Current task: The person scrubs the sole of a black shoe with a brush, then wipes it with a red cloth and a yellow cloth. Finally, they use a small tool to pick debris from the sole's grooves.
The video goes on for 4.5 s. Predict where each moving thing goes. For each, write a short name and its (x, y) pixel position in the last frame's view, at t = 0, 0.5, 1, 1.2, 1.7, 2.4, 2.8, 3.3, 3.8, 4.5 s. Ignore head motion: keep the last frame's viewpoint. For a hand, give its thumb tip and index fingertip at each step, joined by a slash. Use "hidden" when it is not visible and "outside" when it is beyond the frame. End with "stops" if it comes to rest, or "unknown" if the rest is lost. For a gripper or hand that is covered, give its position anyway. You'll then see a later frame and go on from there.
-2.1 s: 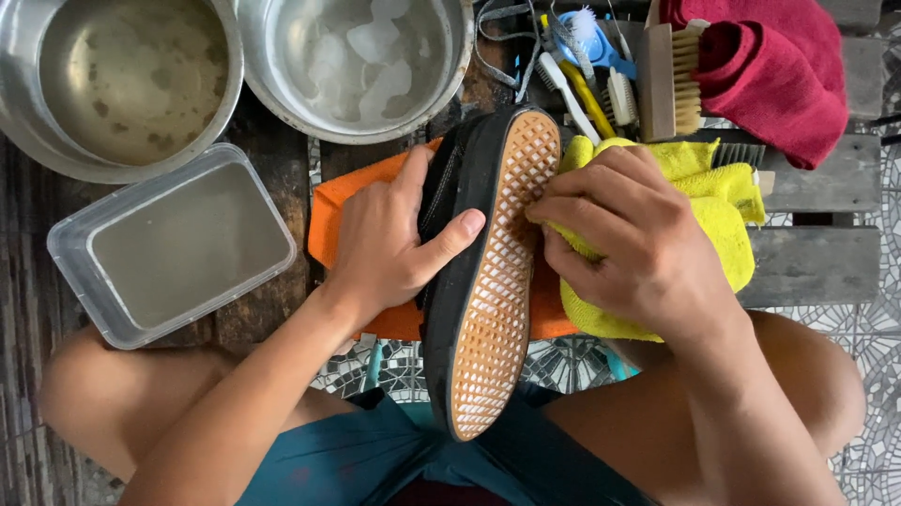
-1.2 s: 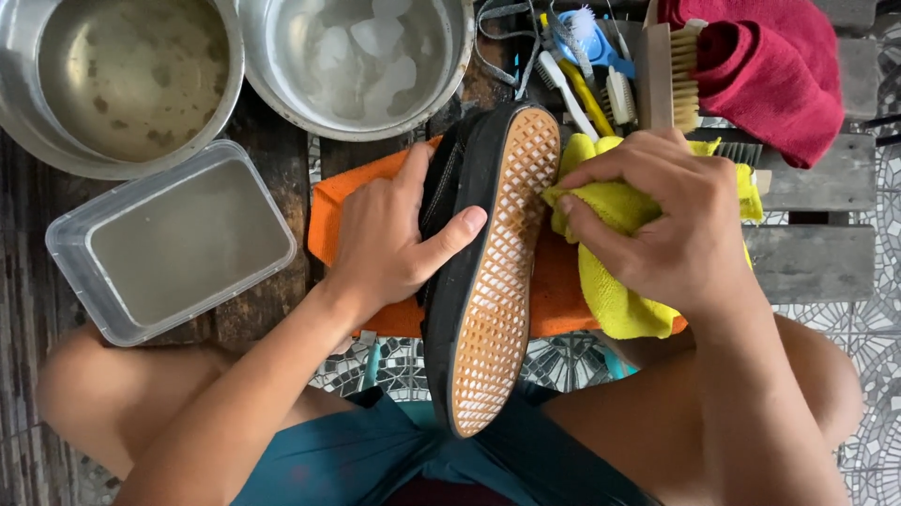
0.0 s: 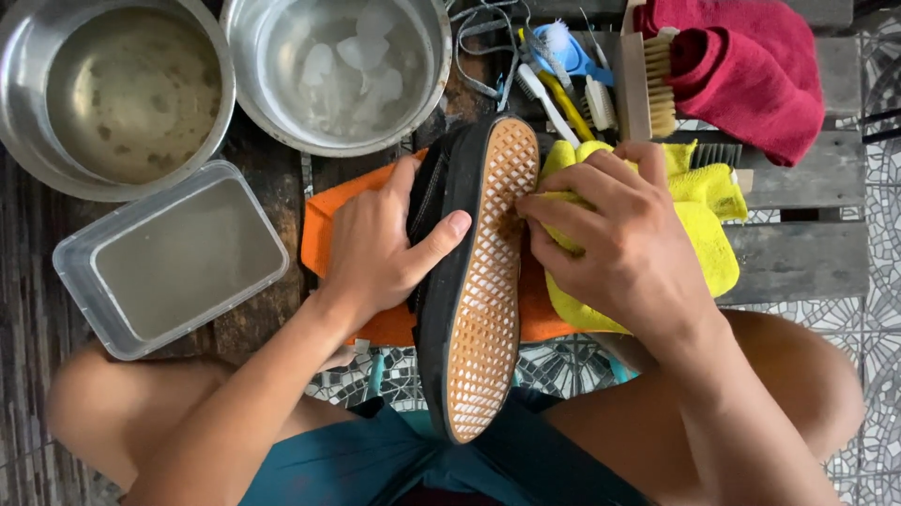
black shoe with tan waffle sole: (476, 277) (473, 278) (471, 275) (472, 274) (461, 274) (458, 273) (461, 272) (443, 276) (438, 276) (428, 280)
yellow cloth: (669, 232) (638, 241) (617, 237) (609, 231) (629, 211) (653, 204) (652, 208) (704, 183) (775, 167) (805, 141)
left hand: (466, 221)/(420, 206) (463, 223)/(421, 205) (461, 225)/(425, 203) (459, 225)/(423, 209) (453, 258)/(446, 185) (448, 261)/(439, 181) (464, 249)/(440, 192) (428, 266)/(430, 171) (418, 268)/(424, 177) (398, 280)/(406, 178)
right hand: (527, 211)/(526, 212) (541, 219)/(543, 209) (546, 203)/(548, 196) (557, 194)/(564, 188) (617, 166)/(620, 146) (512, 227)/(527, 220) (496, 208)/(512, 211) (778, 80)/(782, 76) (872, 85)/(819, 75) (650, 126)/(648, 124)

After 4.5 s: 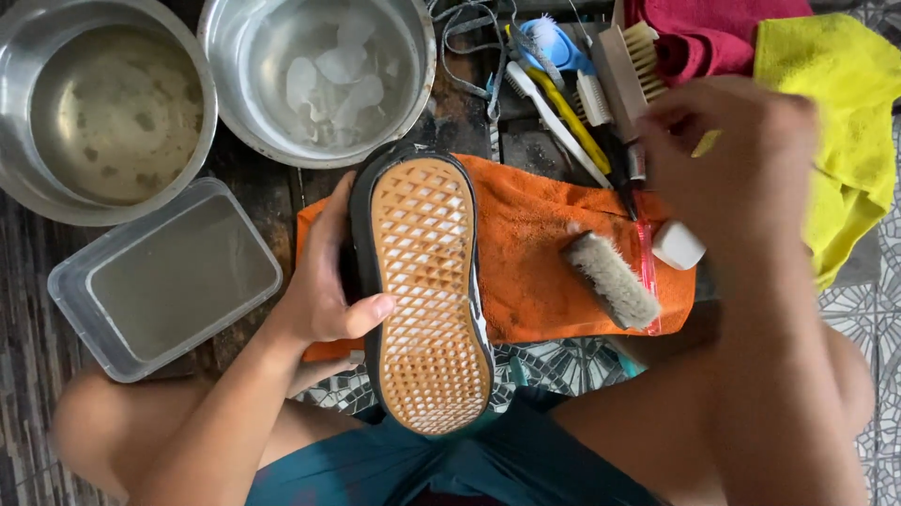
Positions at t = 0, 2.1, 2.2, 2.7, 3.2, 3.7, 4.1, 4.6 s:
black shoe with tan waffle sole: (422, 291) (431, 283) (431, 283) (444, 280) stops
thin toothpick-like pick: hidden hidden (574, 162) (496, 230) (498, 218) stops
left hand: (391, 293)/(396, 187) (383, 214)/(416, 172) (383, 213)/(416, 168) (403, 201)/(424, 175) stops
right hand: (646, 120)/(643, 118) outside/(635, 28) (559, 159)/(549, 179) (527, 224)/(524, 229) (520, 214)/(515, 220) (528, 213)/(519, 224) (527, 209)/(520, 220) (518, 213)/(517, 221)

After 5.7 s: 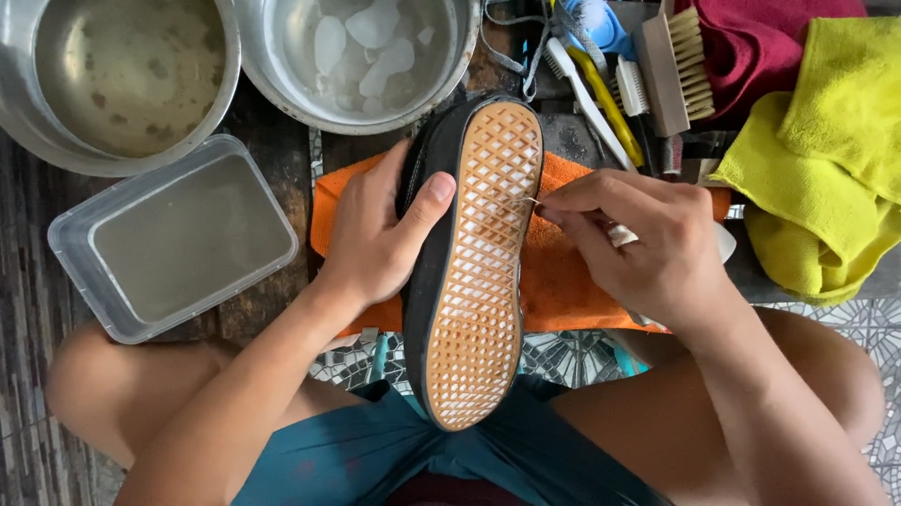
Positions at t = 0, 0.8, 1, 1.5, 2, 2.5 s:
right hand: (559, 201)/(552, 211) (582, 200)/(559, 214) (579, 203)/(551, 217) (583, 204)/(549, 217) (594, 202)/(564, 212) (598, 205)/(564, 205)

